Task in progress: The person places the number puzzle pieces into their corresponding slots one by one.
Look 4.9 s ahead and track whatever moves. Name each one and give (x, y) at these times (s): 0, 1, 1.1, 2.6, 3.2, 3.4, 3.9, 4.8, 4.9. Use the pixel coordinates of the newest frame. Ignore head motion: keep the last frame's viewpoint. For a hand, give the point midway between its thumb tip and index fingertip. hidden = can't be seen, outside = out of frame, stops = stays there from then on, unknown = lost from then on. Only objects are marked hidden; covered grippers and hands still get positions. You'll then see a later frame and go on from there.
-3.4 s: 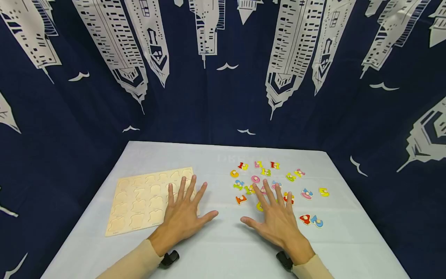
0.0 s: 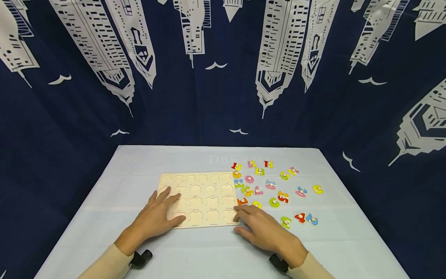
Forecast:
pink number 0 piece: (249, 179) (249, 179) (248, 180) (184, 179) (166, 180) stops
left hand: (188, 207) (170, 211) stops
right hand: (240, 226) (253, 178) (253, 179) (189, 179) (171, 180) (168, 181) (174, 179) (231, 182) (236, 186)

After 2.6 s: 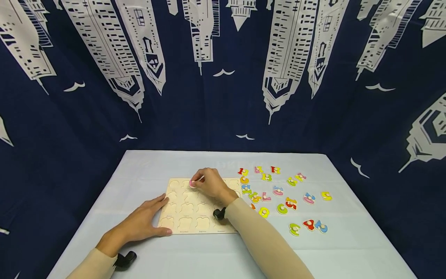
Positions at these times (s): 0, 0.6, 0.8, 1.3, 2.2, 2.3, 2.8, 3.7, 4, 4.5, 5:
pink number 0 piece: (192, 184) (174, 184) stops
orange number 1 piece: (252, 206) (252, 206) (252, 206) (252, 206) (252, 206) (252, 206) (246, 207) (246, 207) (242, 205) (221, 195) (196, 191)
right hand: (196, 183) (178, 185) (176, 185) (182, 184) (238, 186) (243, 190) (253, 208) (253, 206) (250, 202) (227, 194) (201, 189)

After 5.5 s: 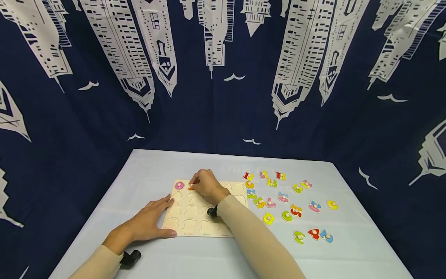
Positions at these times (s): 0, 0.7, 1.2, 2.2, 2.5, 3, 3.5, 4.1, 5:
green number 3 piece: (299, 237) (299, 237) (299, 237) (299, 237) (299, 237) (300, 237) (296, 236) (258, 210) (207, 190)
right hand: (196, 186) (198, 184) (214, 186) (283, 203) (301, 218) (303, 237) (299, 237) (262, 211) (210, 187)

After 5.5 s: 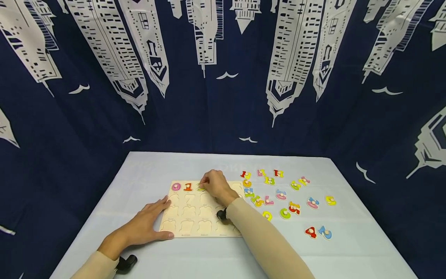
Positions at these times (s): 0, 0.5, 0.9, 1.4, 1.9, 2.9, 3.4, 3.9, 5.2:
green number 3 piece: (201, 188) (201, 188) (199, 187) (199, 190) (200, 189) (199, 189) (201, 184) (203, 187) (229, 178)
right hand: (205, 186) (206, 185) (205, 187) (204, 187) (205, 188) (204, 188) (206, 183) (207, 185) (234, 176)

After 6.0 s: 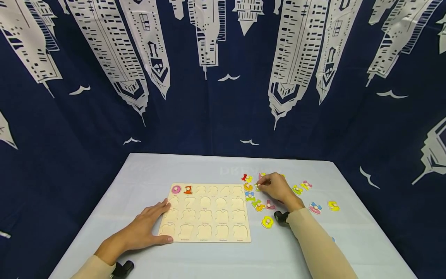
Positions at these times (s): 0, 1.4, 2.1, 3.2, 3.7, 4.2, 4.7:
green number 3 piece: (259, 186) (213, 191) stops
blue number 2 piece: (332, 239) (332, 239) (332, 239) (332, 239) (327, 237) (299, 215) (245, 202)
right hand: (262, 187) (217, 190) (235, 190) (322, 223) (330, 238) (303, 215) (251, 202)

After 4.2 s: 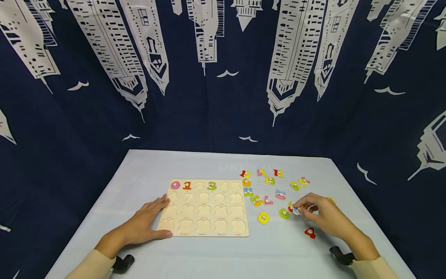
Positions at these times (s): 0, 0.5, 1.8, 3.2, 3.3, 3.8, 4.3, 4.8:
blue number 2 piece: (296, 210) (243, 198) (199, 187) stops
right hand: (301, 211) (249, 197) (204, 187) (247, 195) (257, 198) (302, 223) (311, 233) (308, 230)

